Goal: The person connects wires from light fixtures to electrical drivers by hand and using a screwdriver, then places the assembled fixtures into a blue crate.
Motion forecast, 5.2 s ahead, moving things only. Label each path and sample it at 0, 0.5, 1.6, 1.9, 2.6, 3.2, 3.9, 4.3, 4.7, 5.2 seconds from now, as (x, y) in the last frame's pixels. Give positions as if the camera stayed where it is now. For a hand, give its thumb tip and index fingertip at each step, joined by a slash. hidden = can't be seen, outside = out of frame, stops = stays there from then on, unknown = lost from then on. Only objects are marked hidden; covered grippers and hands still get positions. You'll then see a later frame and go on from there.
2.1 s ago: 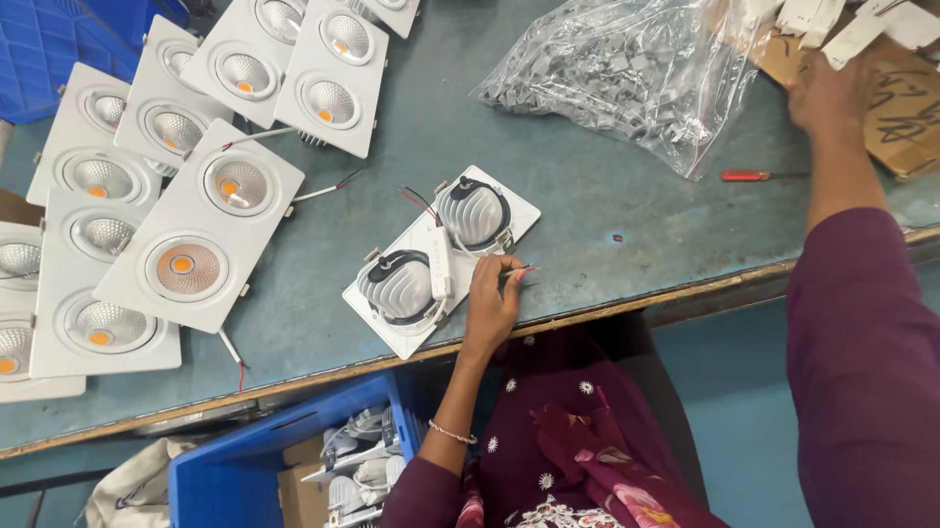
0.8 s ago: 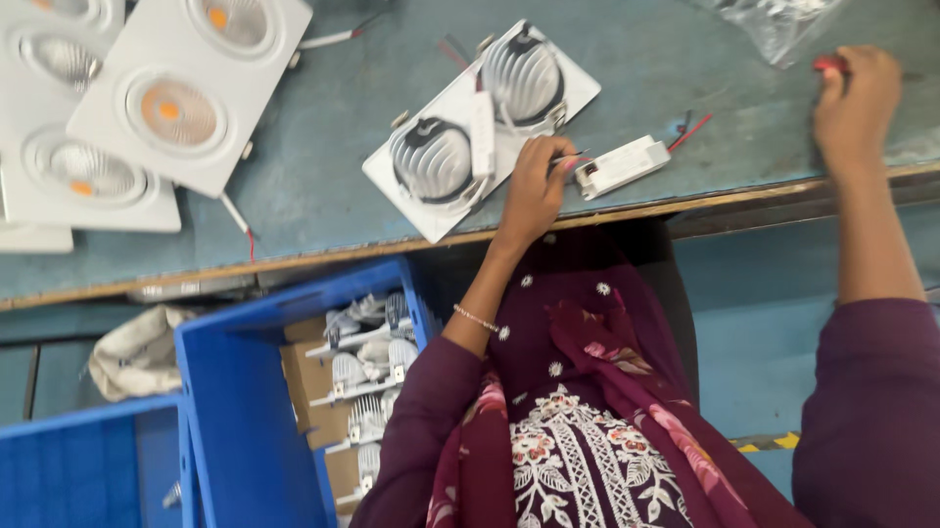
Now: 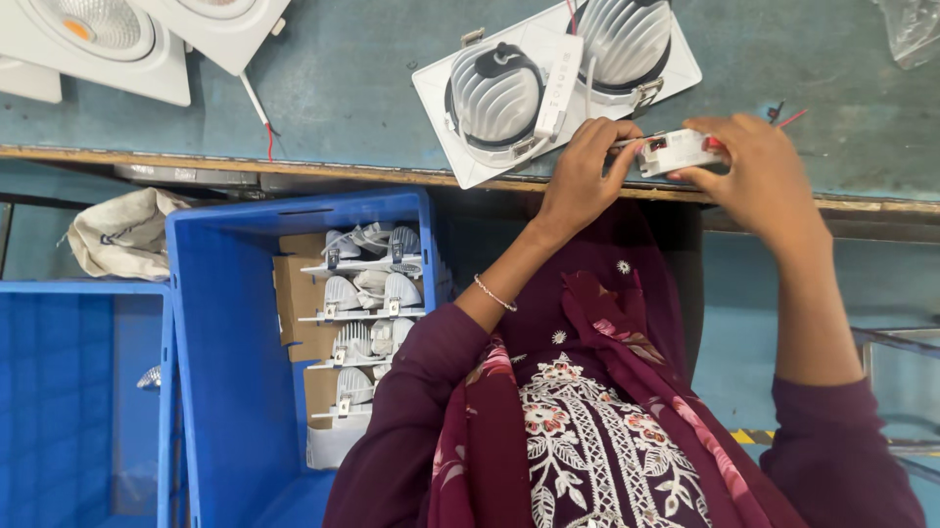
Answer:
red-handled screwdriver: (715, 144) (793, 131) (722, 136) (721, 135) (718, 131) (715, 130) (707, 119) stops
left hand: (638, 148)/(632, 137) (635, 158)/(631, 146) (635, 155)/(632, 146) (640, 153)/(634, 143) (645, 144)/(633, 135) (645, 142)/(631, 138) (638, 141)/(638, 124) (639, 141)/(642, 130) (644, 130)/(645, 123) (631, 108)/(630, 113)
right hand: (672, 179)/(690, 122) (884, 86)/(809, 166) (780, 84)/(759, 158) (778, 87)/(756, 158) (779, 86)/(749, 153) (773, 89)/(748, 156) (756, 67)/(746, 120) (758, 66)/(749, 119) (756, 65)/(746, 112) (752, 70)/(741, 107)

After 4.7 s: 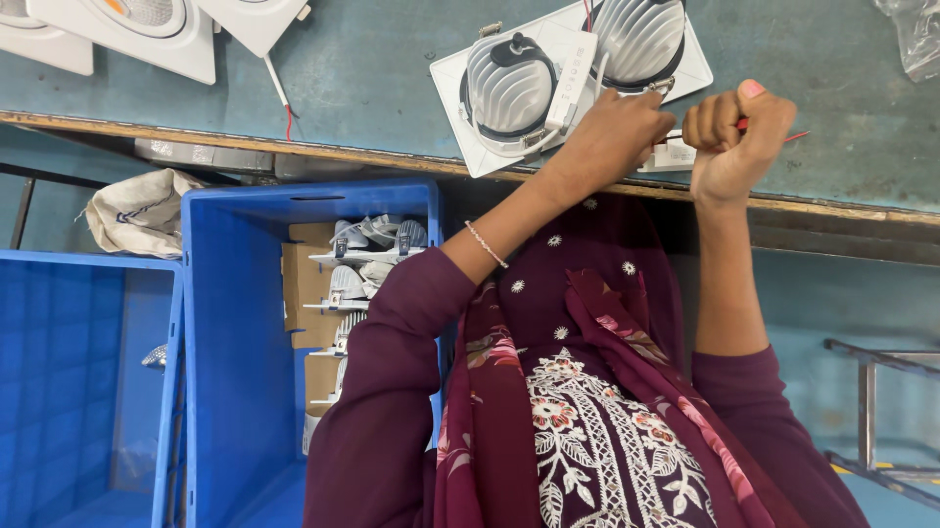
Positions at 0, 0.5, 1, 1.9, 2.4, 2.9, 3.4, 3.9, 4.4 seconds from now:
white LED driver with wires: (674, 154) (674, 154) (674, 154) (674, 154) (674, 154) (674, 154) (702, 138) stops
red-handled screwdriver: (714, 129) (713, 131) (715, 130) outside outside stops
small grey terminal cap: hidden hidden hidden hidden outside (836, 60) (687, 128) stops
left hand: (648, 143)/(650, 137) (637, 122)/(635, 127) (648, 120)/(641, 111) (657, 145)/(656, 135) (651, 146)/(668, 133) (656, 146)/(657, 142) stops
right hand: (758, 87)/(746, 131) (755, 91)/(742, 126) (749, 91)/(739, 129) (933, 94)/(928, 111) (916, 36)/(939, 2) outside (685, 149)/(684, 115) (685, 150)/(682, 124) (685, 142)/(679, 116)

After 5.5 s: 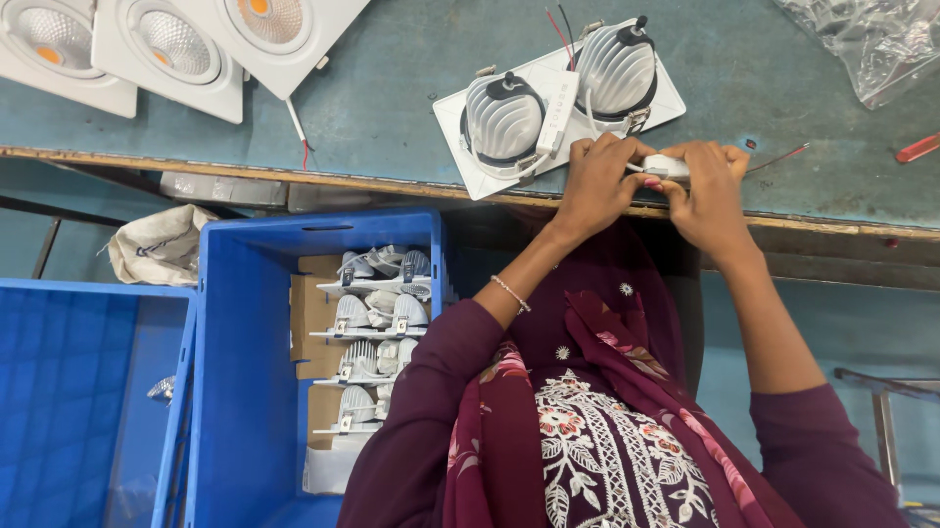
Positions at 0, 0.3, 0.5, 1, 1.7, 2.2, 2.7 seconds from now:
white twin-spot light fixture: (558, 107) (558, 107) (563, 110) (535, 120) (535, 114) (541, 112) (569, 113)
white LED driver with wires: (676, 167) (678, 155) (666, 67) (552, 117) (576, 107) (567, 110) (568, 109)
white LED driver with wires: (558, 113) (558, 113) (570, 111) (547, 99) (516, 83) (518, 80) (525, 86)
small grey terminal cap: (649, 164) (634, 162) (618, 108) hidden hidden hidden hidden
left hand: (652, 178)/(650, 155) (650, 175)/(649, 146) (594, 172)/(581, 135) (566, 175)/(568, 146) (551, 162)/(552, 158) (546, 177)/(546, 167) (548, 180)/(549, 155)
right hand: (654, 182)/(667, 160) (667, 176)/(662, 152) (656, 118)/(634, 110) (545, 107)/(529, 81) (566, 156)/(560, 118) (567, 159)/(564, 110) (585, 157)/(572, 138)

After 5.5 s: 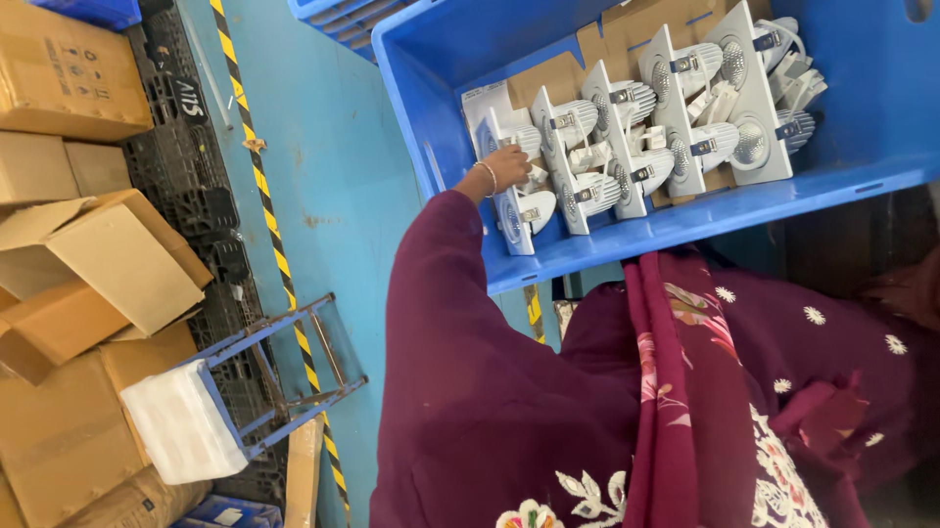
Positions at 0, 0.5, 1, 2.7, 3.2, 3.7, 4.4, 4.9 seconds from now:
white twin-spot light fixture: (511, 182) (496, 170) (549, 210) stops
left hand: (515, 178)/(515, 183) (510, 169)/(518, 160) (814, 174)/(821, 164) outside unknown

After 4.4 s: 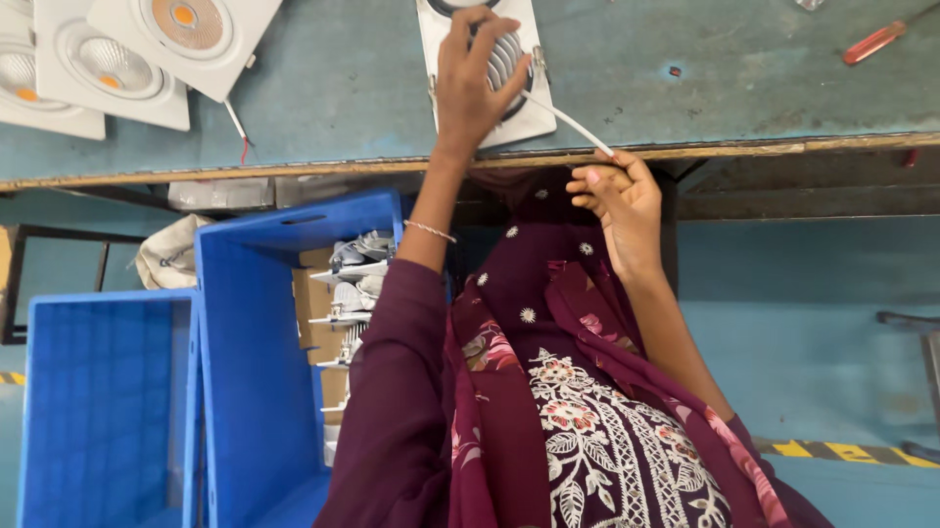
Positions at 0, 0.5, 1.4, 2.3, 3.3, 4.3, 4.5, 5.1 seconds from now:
white twin-spot light fixture: (488, 51) (476, 36) (504, 45) stops
left hand: (527, 60)/(511, 28) (497, 70)/(500, 28) (597, 116)/(586, 112) (637, 114)/(616, 103) (586, 88)/(584, 91) (623, 102)/(615, 105) (628, 99)/(620, 101) (620, 104)/(611, 106)
right hand: (595, 172)/(594, 161) (597, 125)/(590, 137) (607, 106)/(607, 118) (635, 102)/(638, 109) (605, 89)/(601, 91) outside outside outside

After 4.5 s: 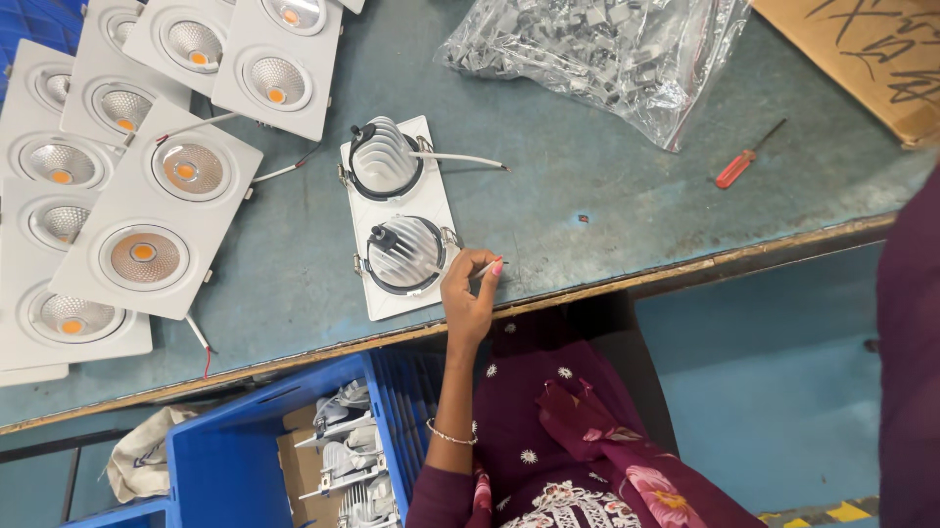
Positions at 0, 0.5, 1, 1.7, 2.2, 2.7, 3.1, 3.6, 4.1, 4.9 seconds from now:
red-handled screwdriver: (745, 160) (745, 160) (745, 160) (745, 160) (698, 172) (650, 185) (610, 195) (525, 242) (523, 248) (541, 233)
white LED driver with wires: hidden (862, 44) (679, 131) (560, 231) (540, 258) stops
left hand: (498, 263)/(493, 264) (492, 269)/(488, 269) (480, 268)/(477, 269) (477, 274)/(477, 274) (474, 284)/(478, 281) (500, 266)/(496, 264) (500, 268)/(497, 266) (502, 270)/(498, 269) (503, 270)/(500, 267) (509, 260)/(503, 256)
right hand: (690, 76)/(691, 70) (719, 53)/(730, 34) (686, 111)/(680, 85) (543, 262)/(527, 223) (695, 193)/(669, 164) (749, 161)/(746, 168) (650, 146)/(645, 191) (530, 189)/(558, 233) (523, 194)/(554, 235) (554, 178)/(570, 224)

